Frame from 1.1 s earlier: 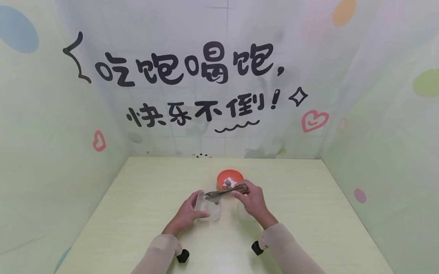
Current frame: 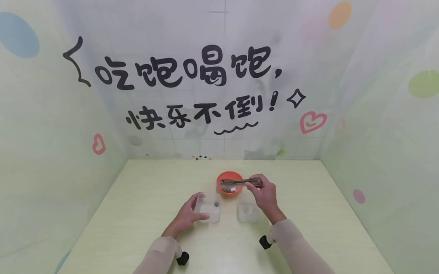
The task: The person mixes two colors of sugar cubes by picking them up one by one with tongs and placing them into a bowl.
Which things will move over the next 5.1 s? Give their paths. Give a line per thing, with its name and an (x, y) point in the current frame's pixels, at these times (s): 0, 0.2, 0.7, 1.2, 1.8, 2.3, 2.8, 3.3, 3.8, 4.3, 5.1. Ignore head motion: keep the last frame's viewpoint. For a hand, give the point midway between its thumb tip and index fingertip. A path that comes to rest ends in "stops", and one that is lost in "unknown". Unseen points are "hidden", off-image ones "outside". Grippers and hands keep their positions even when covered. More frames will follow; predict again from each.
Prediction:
metal tongs: (240, 183) (242, 182) (242, 183) (234, 188) (223, 196) (221, 197) stops
right hand: (242, 181) (244, 180) (244, 181) (238, 184) (224, 191) (221, 194) (219, 193) (216, 196) (216, 196) (215, 197) (219, 195)

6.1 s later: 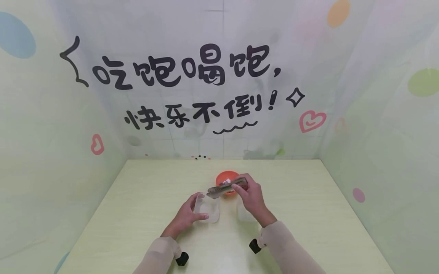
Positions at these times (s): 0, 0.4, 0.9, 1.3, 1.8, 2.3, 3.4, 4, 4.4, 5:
metal tongs: (226, 187) (234, 179) (240, 176) (243, 176) (247, 178) (257, 178) (267, 185) (268, 188) (266, 190) (266, 191)
brown sugar cube: (210, 194) (217, 184) (222, 182) (225, 183) stops
right hand: (228, 182) (236, 175) (242, 173) (244, 173) (249, 175) (258, 177) (269, 185) (271, 190) (269, 196) (269, 198)

